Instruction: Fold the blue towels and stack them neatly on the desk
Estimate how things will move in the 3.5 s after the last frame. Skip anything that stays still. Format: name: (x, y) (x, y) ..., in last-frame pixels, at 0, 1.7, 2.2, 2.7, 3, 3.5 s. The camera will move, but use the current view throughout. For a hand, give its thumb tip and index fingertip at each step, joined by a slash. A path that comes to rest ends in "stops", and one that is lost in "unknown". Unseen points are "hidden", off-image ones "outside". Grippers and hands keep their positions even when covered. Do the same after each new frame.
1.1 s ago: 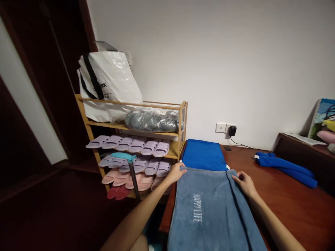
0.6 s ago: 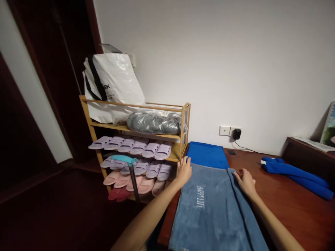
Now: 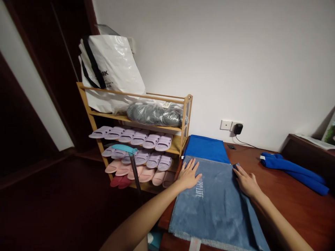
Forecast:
grey-blue HAPPY LIFE towel: (215, 199) (223, 200) (221, 200) (221, 200) (223, 200) (229, 201)
left hand: (201, 175)/(199, 163) (183, 247)/(195, 209) (170, 232)/(188, 214) (173, 207)/(179, 194) (196, 225)/(199, 198) (194, 223)/(199, 198)
right hand: (239, 178)/(233, 170) (203, 250)/(195, 232) (178, 237)/(183, 215) (192, 211)/(190, 222) (226, 199)/(225, 203) (296, 227)/(299, 231)

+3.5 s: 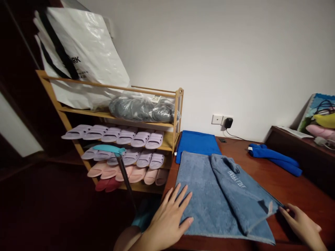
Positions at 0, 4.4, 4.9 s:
grey-blue HAPPY LIFE towel: (222, 192) (230, 190) (236, 190)
left hand: (192, 218)/(195, 193) (177, 147)/(176, 150) (179, 198)/(184, 179)

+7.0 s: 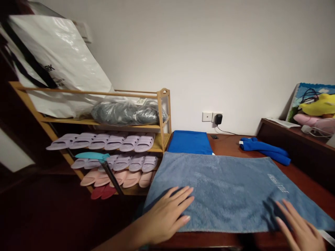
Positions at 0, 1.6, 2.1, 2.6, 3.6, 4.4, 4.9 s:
left hand: (189, 219)/(199, 200) (226, 168)/(223, 159) (226, 165)/(223, 156) (176, 205)/(180, 184) (176, 208)/(179, 186) (165, 219)/(173, 197) (168, 182)/(171, 170)
right hand: (275, 229)/(270, 205) (290, 222)/(289, 201) unknown

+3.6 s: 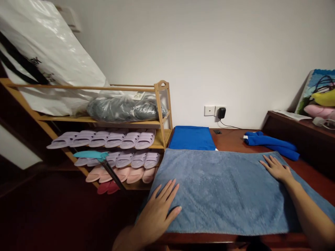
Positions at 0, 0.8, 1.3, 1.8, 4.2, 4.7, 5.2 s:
left hand: (179, 209)/(182, 185) (167, 220)/(176, 198) (170, 181)/(173, 168) (175, 168)/(175, 158) (224, 149)/(221, 145) (226, 140)/(224, 139) (219, 141)/(222, 138)

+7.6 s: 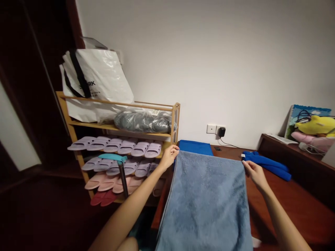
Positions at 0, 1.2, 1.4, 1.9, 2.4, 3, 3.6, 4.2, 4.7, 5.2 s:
grey-blue HAPPY LIFE towel: (208, 202) (200, 196) (202, 197) (204, 197) (202, 198) (197, 191) (204, 212) (205, 220) (208, 222) (209, 220)
folded bright blue towel: (195, 148) (195, 148) (195, 148) (195, 148) (195, 148) (195, 148) (196, 157) (199, 172) (194, 152) (194, 152)
left hand: (180, 152)/(179, 151) (192, 170)/(190, 161) (192, 172)/(190, 162) (190, 216)/(194, 193) (190, 211)/(194, 191) (189, 170)/(188, 160) (190, 180)/(188, 169) (188, 212)/(188, 193) (177, 195)/(174, 192) (173, 192)/(170, 193)
right hand: (243, 162)/(245, 170) (210, 171)/(213, 163) (212, 172)/(216, 163) (216, 207)/(216, 189) (216, 199)/(214, 186) (206, 172)/(207, 164) (210, 184)/(211, 172) (221, 220)/(219, 198) (236, 204)/(238, 203) (248, 208)/(251, 210)

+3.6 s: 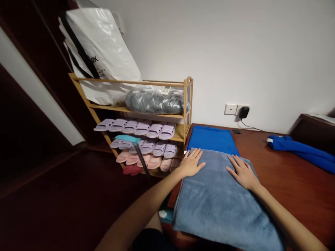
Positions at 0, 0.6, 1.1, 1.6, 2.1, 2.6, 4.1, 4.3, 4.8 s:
grey-blue HAPPY LIFE towel: (220, 195) (223, 206) (226, 207) (229, 209) (236, 203) (225, 176) (216, 177) (218, 173) (218, 171)
folded bright blue towel: (213, 140) (218, 158) (211, 134) stops
left hand: (205, 163)/(203, 151) (204, 196)/(204, 177) (192, 178)/(189, 175) (187, 176)/(185, 176) (169, 158)/(165, 156) (189, 120)/(185, 122) (205, 144)/(203, 138) (204, 144)/(201, 137) (206, 178)/(206, 163)
right hand: (227, 169)/(228, 156) (240, 207)/(238, 185) (260, 194)/(262, 191) (278, 202)/(281, 203) unknown

